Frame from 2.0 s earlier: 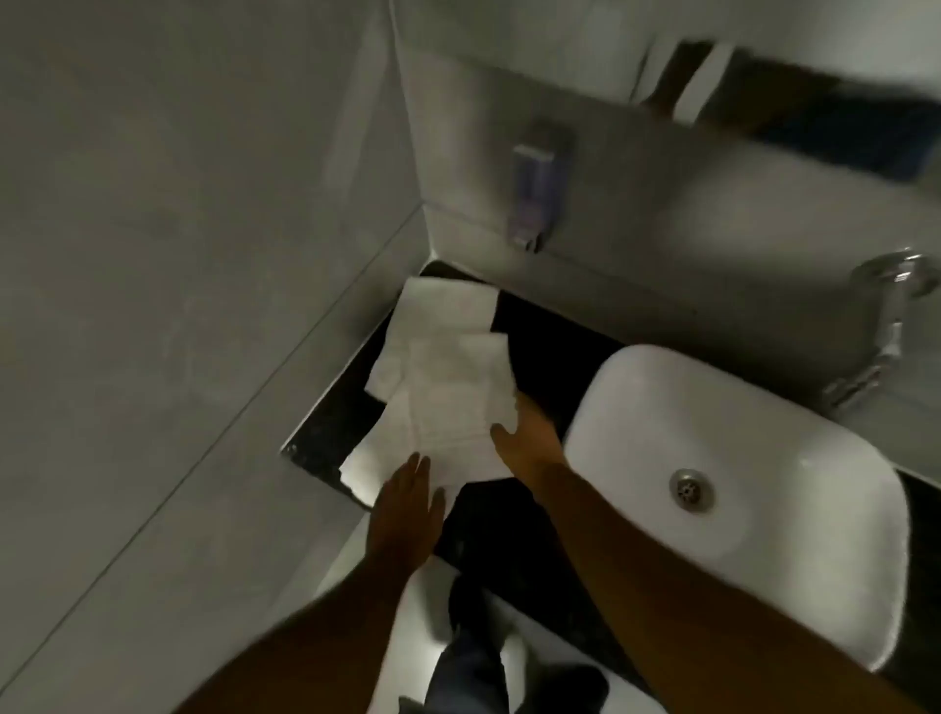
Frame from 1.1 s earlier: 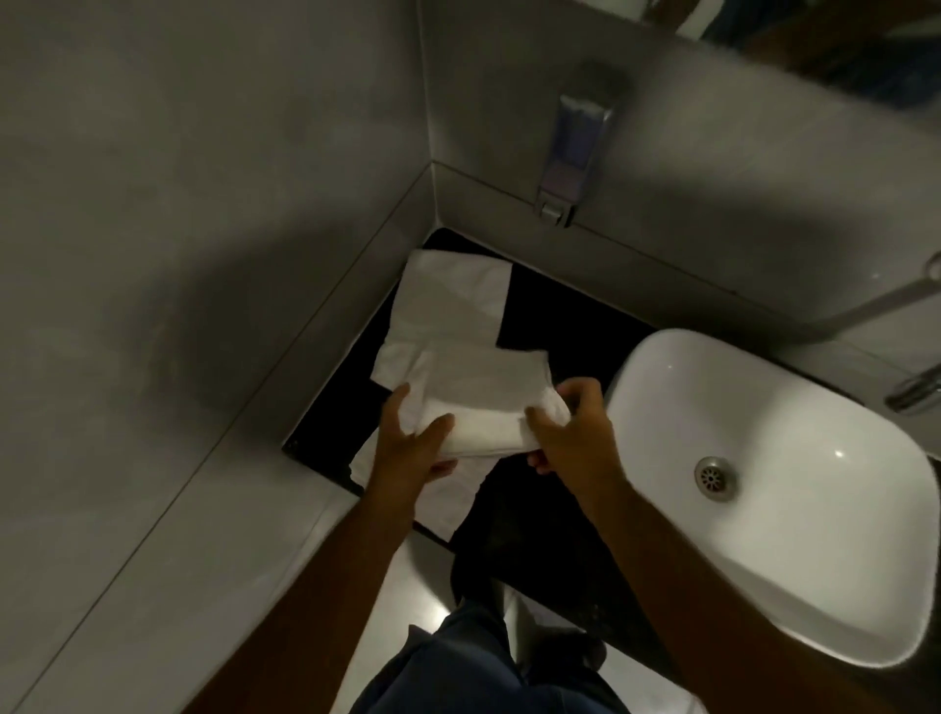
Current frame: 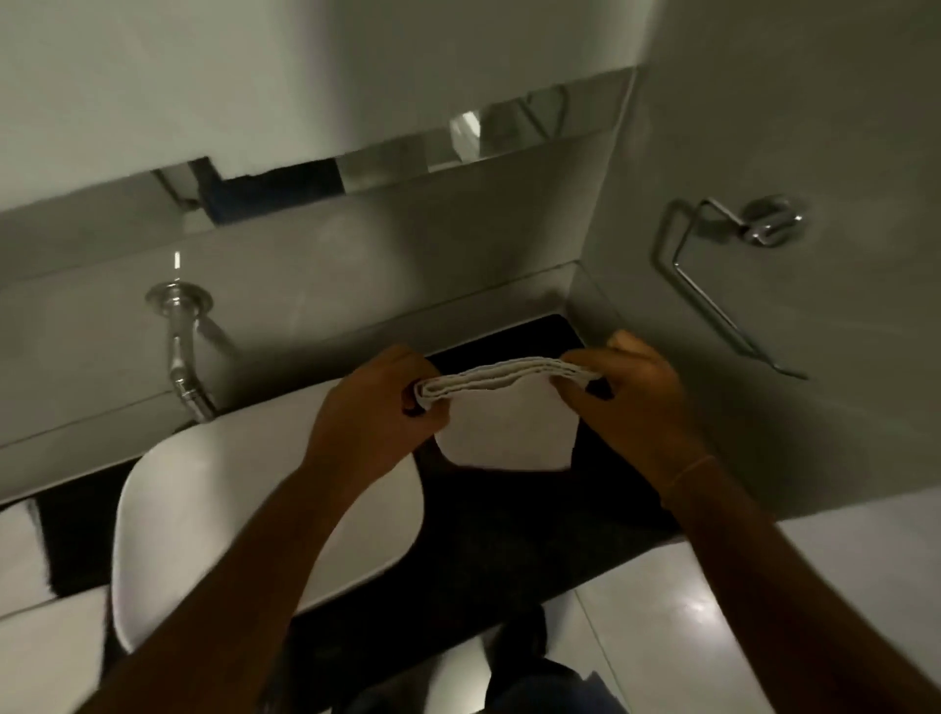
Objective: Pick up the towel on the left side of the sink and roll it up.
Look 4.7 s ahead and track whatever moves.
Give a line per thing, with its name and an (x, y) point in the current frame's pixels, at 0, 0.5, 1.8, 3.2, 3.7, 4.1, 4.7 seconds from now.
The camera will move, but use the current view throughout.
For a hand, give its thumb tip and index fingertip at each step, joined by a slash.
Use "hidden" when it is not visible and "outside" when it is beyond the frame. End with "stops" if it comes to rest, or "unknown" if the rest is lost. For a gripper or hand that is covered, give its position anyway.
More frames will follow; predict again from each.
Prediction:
white hand towel: (506, 412) (527, 495) (518, 479) (510, 480) (506, 470) (505, 470) (541, 497)
left hand: (450, 407)/(438, 395) (505, 571)/(499, 566) (508, 516)/(503, 516) (499, 490)/(488, 481) (509, 490)/(483, 452) (498, 503)/(482, 452) (523, 511)/(520, 467)
right hand: (559, 377)/(561, 362) (586, 558)/(583, 556) (552, 512)/(549, 499) (538, 507)/(524, 482) (510, 469)/(501, 452) (508, 471)/(503, 449) (559, 515)/(565, 479)

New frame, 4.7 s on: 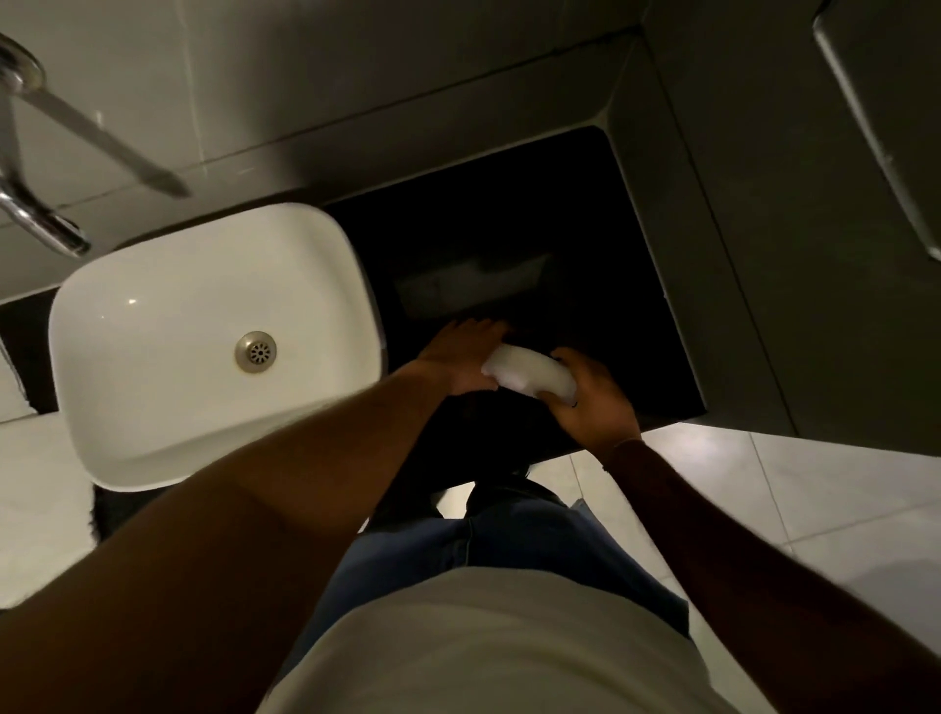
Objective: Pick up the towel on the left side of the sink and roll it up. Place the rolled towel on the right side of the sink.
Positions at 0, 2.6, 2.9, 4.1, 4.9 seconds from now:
white hand towel: (523, 371) (597, 158) (594, 161) (598, 151) hidden
left hand: (500, 384)/(506, 333) (411, 470)/(415, 421) (411, 481)/(417, 434) (406, 505)/(408, 497) (79, 563)/(19, 557)
right hand: (540, 393)/(556, 354) (612, 193)/(606, 250) (590, 208)/(583, 236) (527, 171)/(532, 148) (134, 425)/(131, 420)

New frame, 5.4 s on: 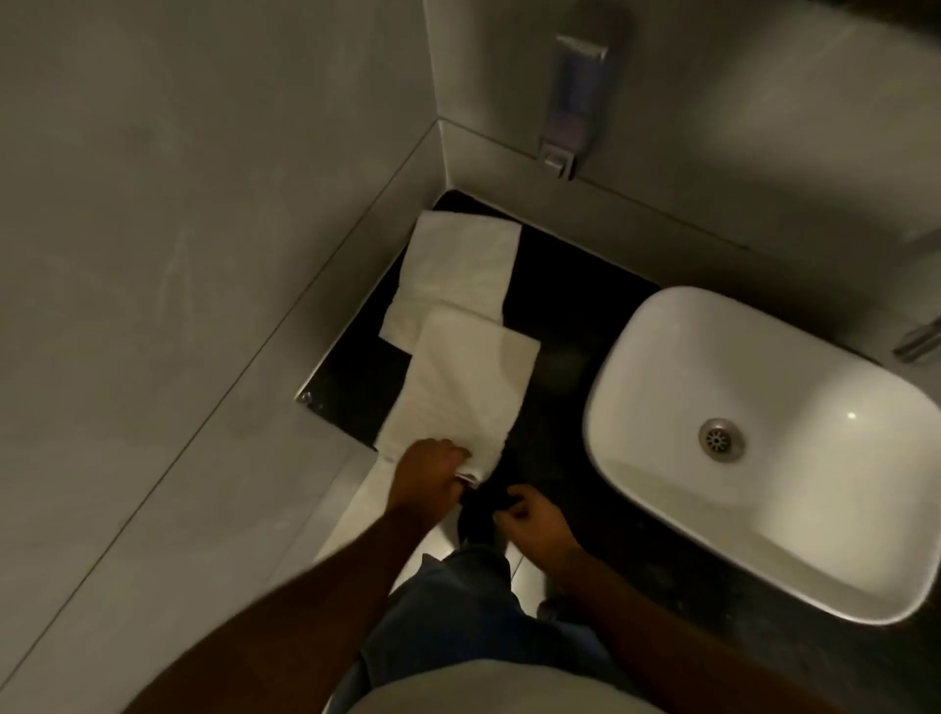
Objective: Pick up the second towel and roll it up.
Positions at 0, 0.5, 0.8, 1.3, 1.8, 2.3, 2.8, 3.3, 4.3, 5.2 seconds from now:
white hand towel: (460, 395) (475, 407) (474, 407) (478, 409) (489, 403) (488, 394) (478, 405) (482, 415) (476, 410) (474, 407)
left hand: (453, 493)/(462, 469) (484, 508)/(489, 470) (463, 503)/(490, 457) (492, 498)/(489, 447) (448, 466)/(460, 448) (457, 460)/(469, 450) (453, 449)/(450, 432) (459, 456)/(462, 438) (475, 440)/(469, 401) (477, 438)/(481, 376)
right hand: (498, 517)/(503, 500) (494, 458)/(493, 464) (502, 472)/(515, 465) (517, 462)/(521, 453) (549, 456)/(539, 453) (518, 483)/(508, 451) (501, 454)/(490, 428) (502, 485)/(506, 450) (493, 410)/(488, 396) (486, 412)/(495, 388)

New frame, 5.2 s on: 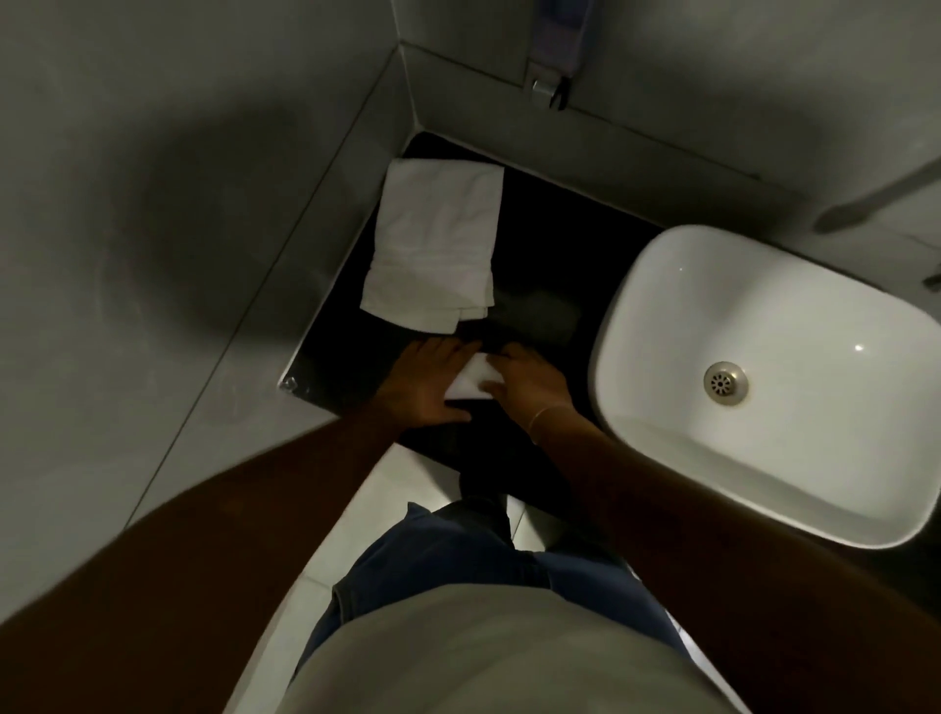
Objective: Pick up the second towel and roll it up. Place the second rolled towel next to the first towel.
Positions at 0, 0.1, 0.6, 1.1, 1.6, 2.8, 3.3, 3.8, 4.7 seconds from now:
white hand towel: (470, 377) (470, 404) (610, 515) outside outside outside outside outside hidden
left hand: (479, 411)/(476, 344) (477, 415)/(476, 370) (598, 518)/(608, 485) (931, 606)/outside outside (844, 570)/(894, 523) (919, 575)/(896, 517) (746, 537)/(776, 523) (419, 329)/(421, 286)
right hand: (484, 382)/(491, 355) (480, 416)/(490, 384) (612, 525)/(607, 476) outside outside outside outside outside (522, 365)/(518, 357)

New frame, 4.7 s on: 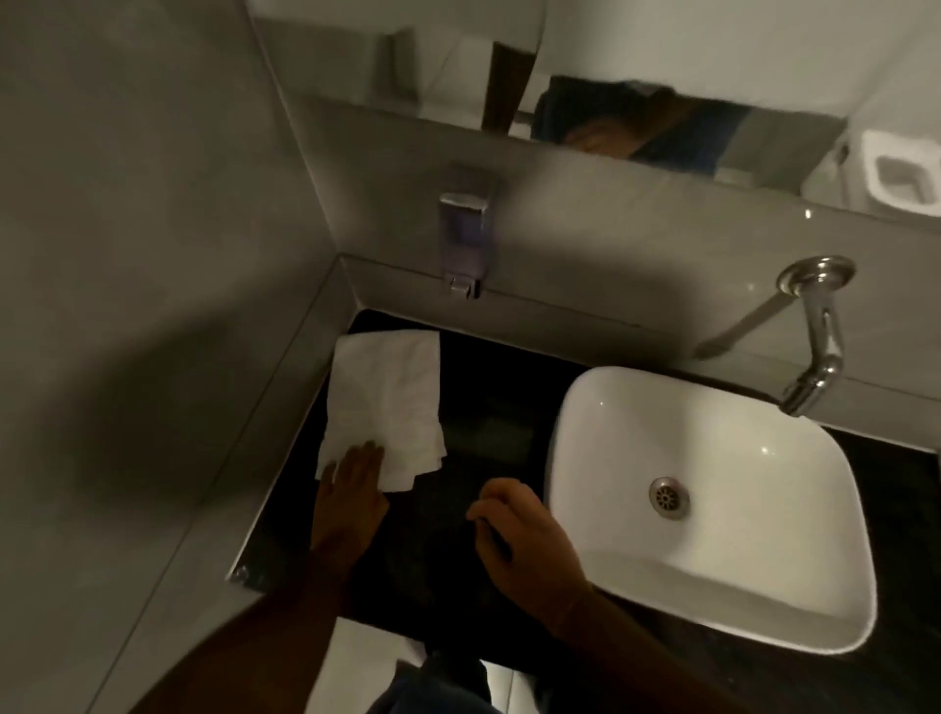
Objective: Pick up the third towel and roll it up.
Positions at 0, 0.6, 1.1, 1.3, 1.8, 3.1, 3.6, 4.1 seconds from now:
white hand towel: (384, 408) (414, 490) (415, 496) (417, 497) (417, 492) (405, 496) (398, 495) (399, 482)
left hand: (378, 492)/(376, 449) (420, 579)/(430, 559) (396, 585)/(404, 567) (395, 559)/(395, 542) (403, 582)/(405, 556) (396, 540)/(388, 514) (386, 526)/(380, 495) (380, 490)/(382, 463)
right hand: (480, 524)/(475, 517) (442, 593)/(448, 571) (458, 570)/(460, 558) (449, 544)/(463, 541) (451, 579)/(438, 555) (434, 548)/(429, 526) (424, 510)/(415, 490) (423, 485)/(409, 461)

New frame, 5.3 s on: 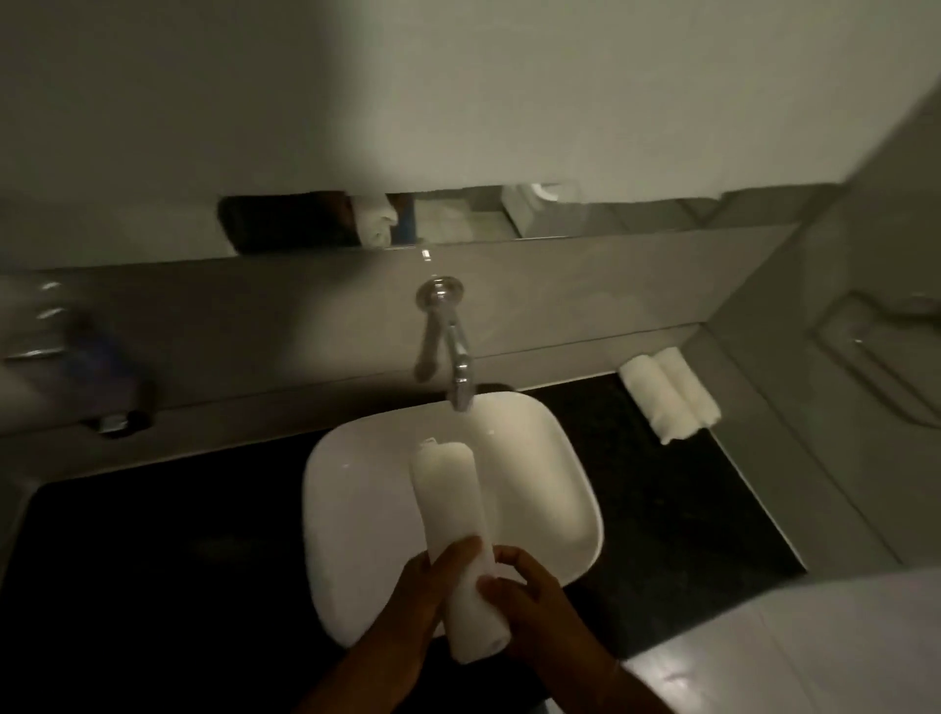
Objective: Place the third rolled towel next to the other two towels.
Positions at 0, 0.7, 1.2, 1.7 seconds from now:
white hand towel: (457, 545) (649, 403) (654, 394) (650, 395)
left hand: (483, 546)/(486, 549) (625, 487)/(615, 481) (600, 538)/(600, 517) (577, 555)/(577, 526)
right hand: (475, 585)/(479, 565) (673, 422)/(659, 424) (675, 403)/(664, 427) (676, 405)/(676, 432)

